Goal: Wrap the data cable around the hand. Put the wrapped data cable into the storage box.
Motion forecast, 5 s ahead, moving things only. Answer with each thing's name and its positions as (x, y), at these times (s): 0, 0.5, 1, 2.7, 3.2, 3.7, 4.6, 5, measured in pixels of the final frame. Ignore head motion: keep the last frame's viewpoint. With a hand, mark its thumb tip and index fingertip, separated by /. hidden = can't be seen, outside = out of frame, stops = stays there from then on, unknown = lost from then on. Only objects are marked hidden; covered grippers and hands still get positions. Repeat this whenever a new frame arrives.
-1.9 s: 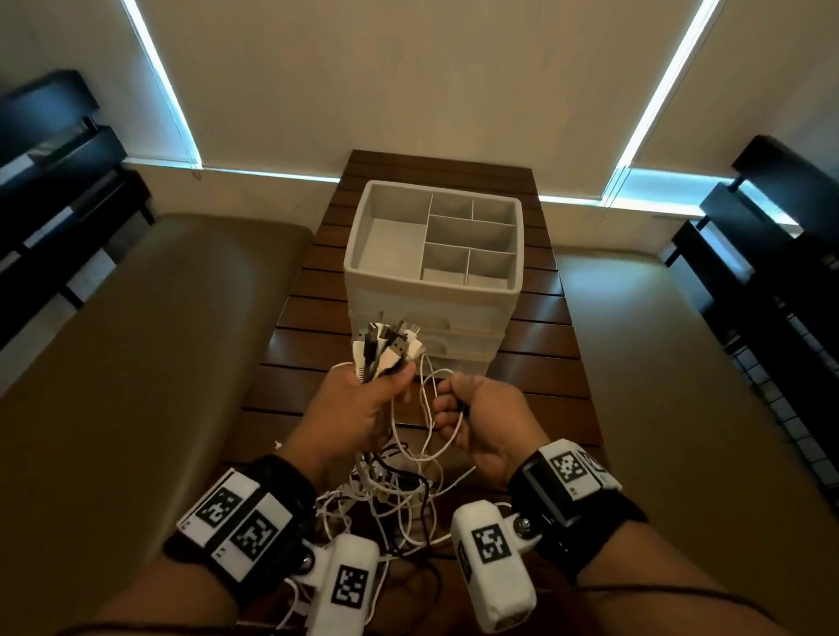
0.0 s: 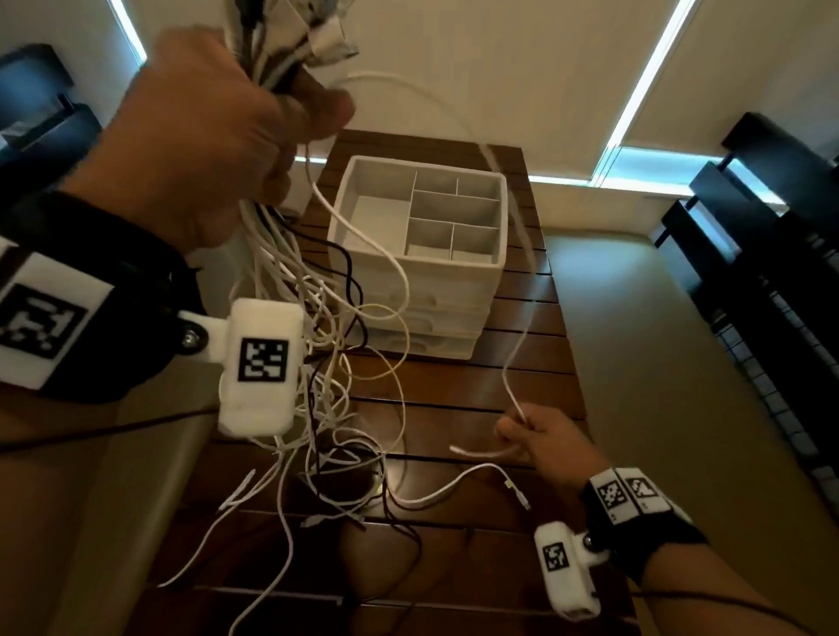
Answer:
bundle of white and black data cables: (308, 288) (323, 275) (355, 246) hidden hidden hidden (355, 135) (377, 257)
right hand: (499, 426)/(503, 443) (511, 505)/(499, 503) (503, 393)/(499, 403) unknown

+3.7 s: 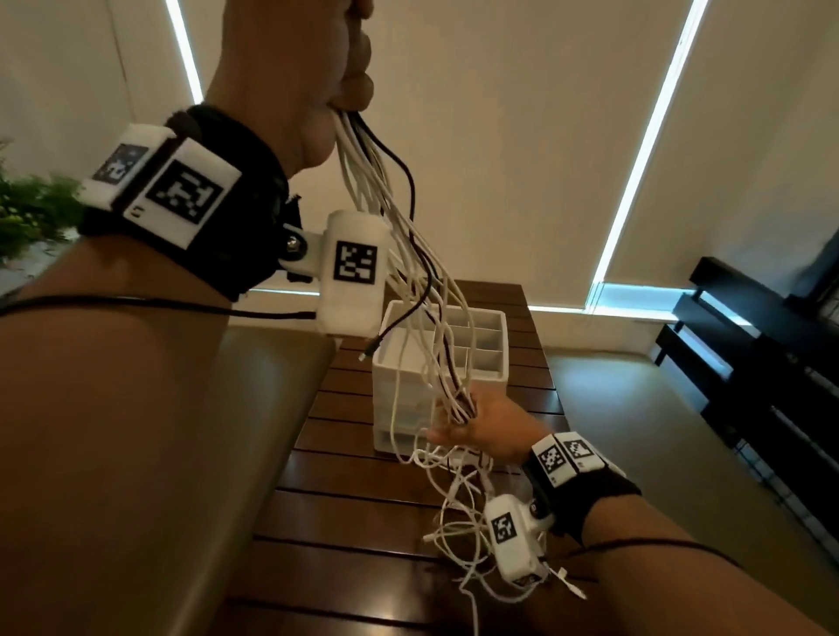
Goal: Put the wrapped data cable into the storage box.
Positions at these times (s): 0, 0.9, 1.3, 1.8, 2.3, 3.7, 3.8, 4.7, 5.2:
bundle of white and black data cables: hidden (418, 312) (420, 372) (437, 396) (441, 370) (485, 289) (485, 297) (480, 280) (483, 300)

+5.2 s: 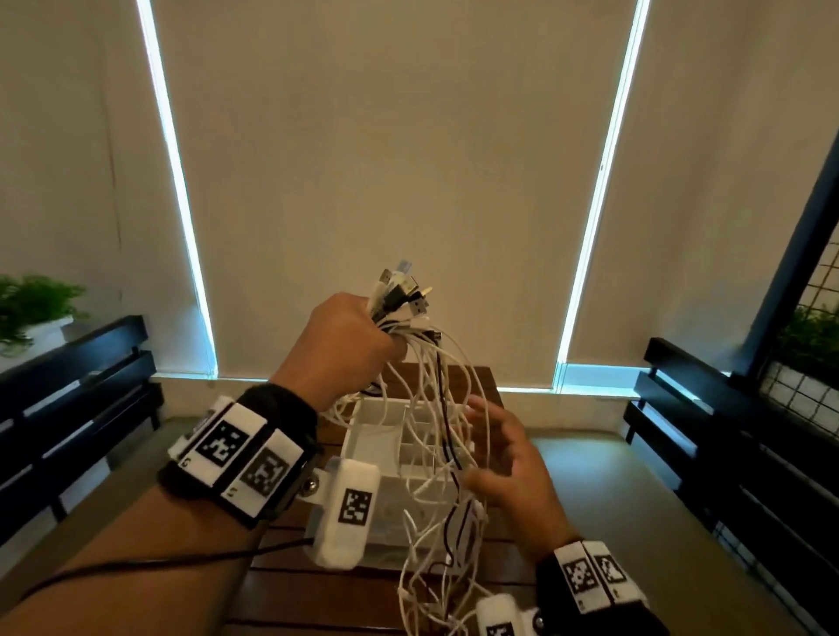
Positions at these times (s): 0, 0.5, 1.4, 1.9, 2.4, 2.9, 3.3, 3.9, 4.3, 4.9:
bundle of white and black data cables: (435, 420) (453, 364) (450, 373) (441, 346) (413, 336) (397, 334) (398, 331) (429, 401) (431, 410) (403, 479)
left hand: (403, 346)/(390, 348) (430, 285)/(435, 280) (463, 307)/(447, 314) (415, 259)/(412, 254) (362, 241)/(365, 239) (348, 213)/(353, 218) (348, 211)/(356, 217) (434, 342)/(422, 341) (399, 368)/(389, 362) (384, 338)/(363, 364)
right hand: (451, 476)/(464, 407) (461, 396)/(455, 395) (406, 424)/(412, 388) (439, 435)/(429, 456) (457, 537)/(459, 549) (480, 594)/(463, 586) outside (418, 417)/(498, 318) (410, 451)/(411, 448) outside/(443, 507)

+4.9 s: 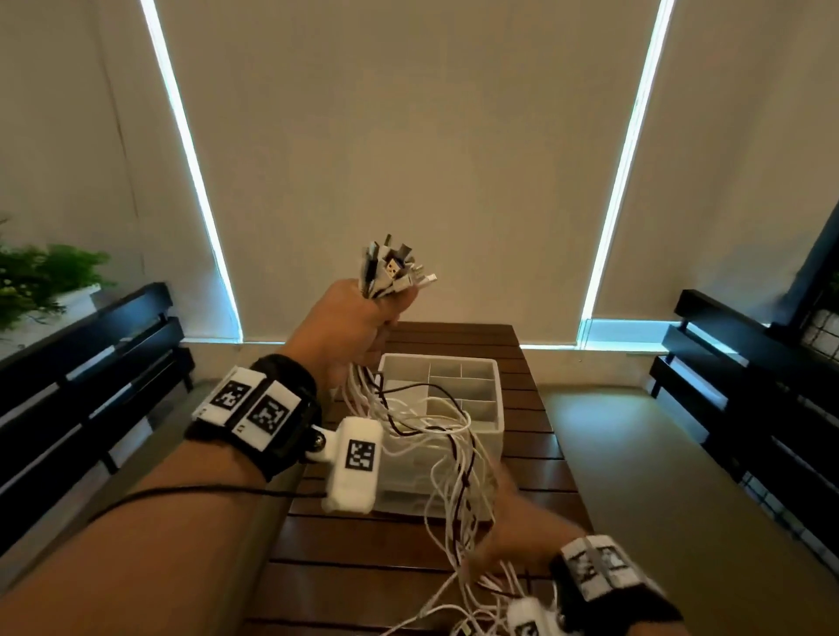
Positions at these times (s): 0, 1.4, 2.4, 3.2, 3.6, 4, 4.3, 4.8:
bundle of white and black data cables: (439, 426) (446, 498) (457, 528) (471, 530) (451, 455) (445, 385) (440, 391) (433, 411)
left hand: (414, 284)/(393, 311) (465, 412)/(475, 397) (490, 439)/(487, 425) (487, 429)/(483, 429) (477, 364)/(454, 374) (448, 284)/(436, 311) (438, 286)/(416, 325) (387, 278)/(371, 329)
right hand: (456, 586)/(474, 456) (411, 381)/(409, 315) (430, 353)/(387, 347) (411, 364)/(391, 381) (414, 479)/(408, 416) (418, 400)/(428, 407) (411, 415)/(417, 411) (428, 449)/(445, 449)

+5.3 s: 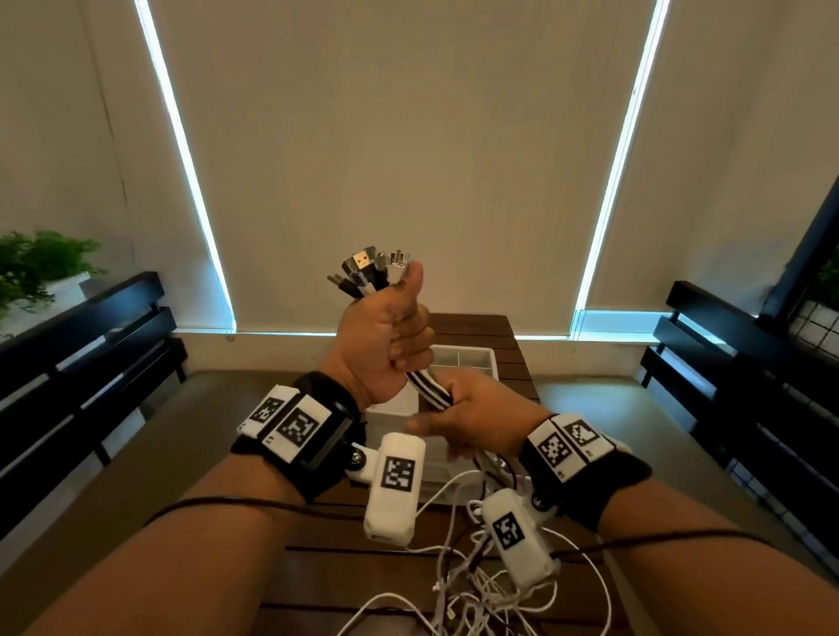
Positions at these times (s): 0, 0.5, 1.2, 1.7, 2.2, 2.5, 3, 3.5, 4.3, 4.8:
bundle of white and black data cables: (433, 391) (441, 405) (450, 400) (452, 380) (454, 412) (450, 399) (462, 387) (477, 385) (470, 382) (467, 385)
left hand: (416, 264)/(394, 325) (440, 311)/(420, 326) (487, 403)/(487, 377) (463, 412)/(476, 388) (463, 398)/(467, 398) (462, 377)/(464, 382) (473, 359)/(484, 372) (497, 369)/(500, 380) (495, 369)/(499, 385) (487, 364)/(492, 383)
right hand: (403, 426)/(417, 422) (453, 415)/(455, 420) (459, 387)/(450, 374) (469, 371)/(476, 352) (465, 376)/(461, 368) (426, 447)/(438, 415) (422, 455)/(417, 417) (432, 452)/(428, 445) (435, 431)/(435, 428) (421, 434)/(433, 439)

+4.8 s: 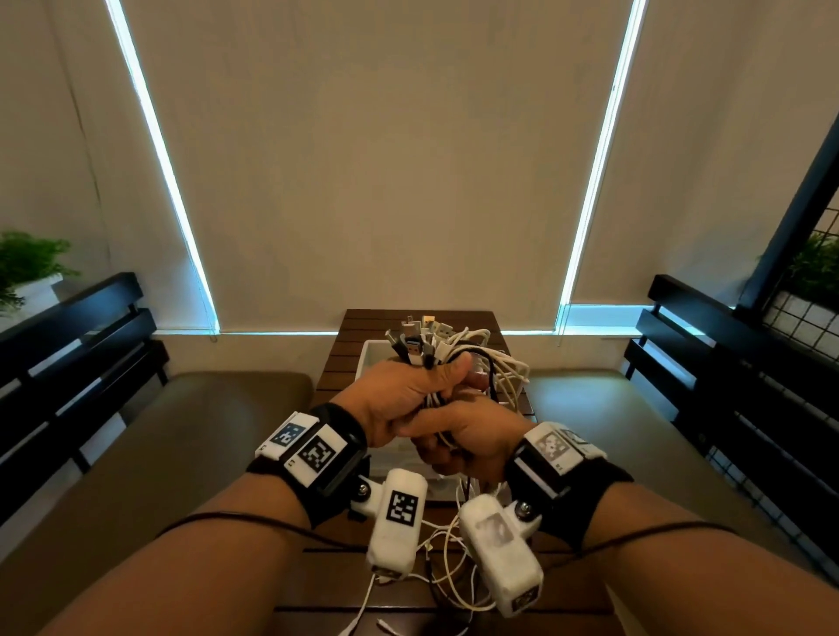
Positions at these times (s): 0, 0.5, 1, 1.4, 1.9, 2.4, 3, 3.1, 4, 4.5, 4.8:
bundle of white and black data cables: (448, 380) (442, 381) (432, 401) (426, 391) (427, 395) (441, 396) (443, 390) (443, 389) (441, 389) (433, 389) (428, 393)
left hand: (467, 358)/(474, 377) (466, 376)/(466, 382) (443, 389)/(439, 387) (441, 365)/(438, 372) (442, 339)/(449, 360) (478, 386)/(475, 369) (471, 384)/(472, 353) (471, 386)/(471, 357) (469, 373)/(473, 353) (452, 367)/(453, 351) (445, 375)/(449, 356)
right hand: (402, 431)/(414, 435) (398, 439)/(397, 437) (431, 385)/(439, 302) (443, 377)/(435, 373) (441, 346)/(443, 375) (450, 342)/(431, 368) (447, 331)/(423, 351) (445, 322)/(417, 347) (446, 343)/(460, 335) (420, 433)/(414, 385) (419, 440)/(415, 416)

